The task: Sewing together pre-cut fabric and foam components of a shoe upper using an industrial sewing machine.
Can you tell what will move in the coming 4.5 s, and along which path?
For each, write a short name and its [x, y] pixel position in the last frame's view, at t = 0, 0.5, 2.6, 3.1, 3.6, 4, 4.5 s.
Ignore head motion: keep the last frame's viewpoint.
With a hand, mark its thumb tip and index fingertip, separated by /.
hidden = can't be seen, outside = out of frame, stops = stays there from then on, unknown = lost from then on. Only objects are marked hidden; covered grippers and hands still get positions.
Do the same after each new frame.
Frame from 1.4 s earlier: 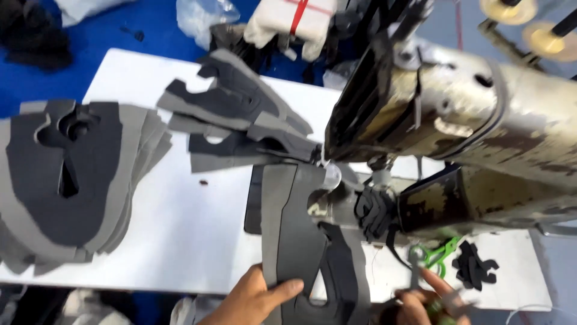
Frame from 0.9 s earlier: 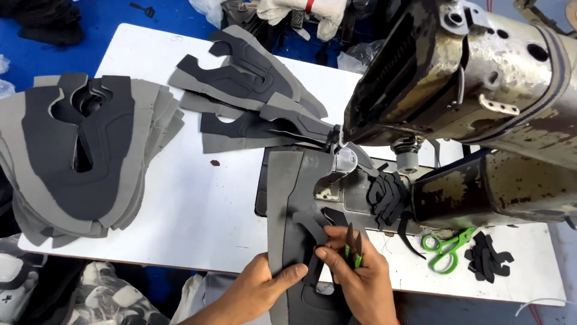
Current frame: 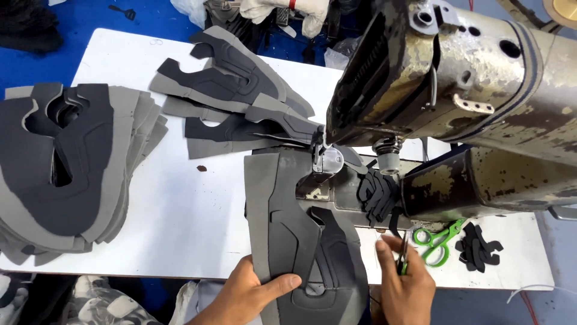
grey and black shoe upper: [308, 248] [324, 240] [336, 231] [369, 222] [337, 218] [328, 215] [279, 199]
green-handled thread snips: [402, 259] [393, 277] [378, 254] [370, 254] [362, 254] [354, 250] [320, 223]
curved black eyelet strip: [305, 237] [306, 238] [326, 249] [325, 235] [325, 220] [297, 212] [266, 205]
left hand: [295, 277]/[292, 258] [298, 274]/[296, 258] [300, 276]/[309, 263] [336, 246]/[327, 228] [322, 227]/[318, 212] [314, 210]/[309, 206] [293, 173]/[303, 175]
right hand: [380, 246]/[386, 240] [363, 273]/[377, 250] [350, 253]/[354, 246] unknown

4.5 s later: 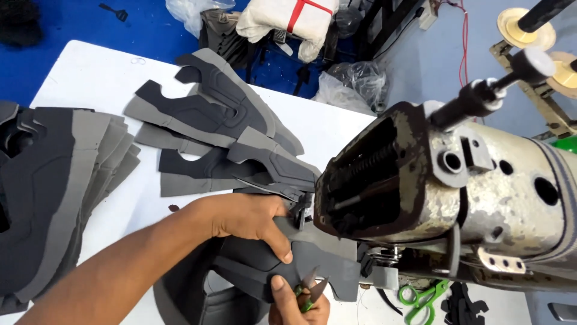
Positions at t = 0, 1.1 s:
green-handled thread snips: [308, 292] [332, 258]
curved black eyelet strip: [251, 275] [285, 264]
left hand: [285, 256]/[295, 248] [288, 243]/[284, 217]
right hand: [277, 280]/[281, 272] [304, 247]/[302, 250]

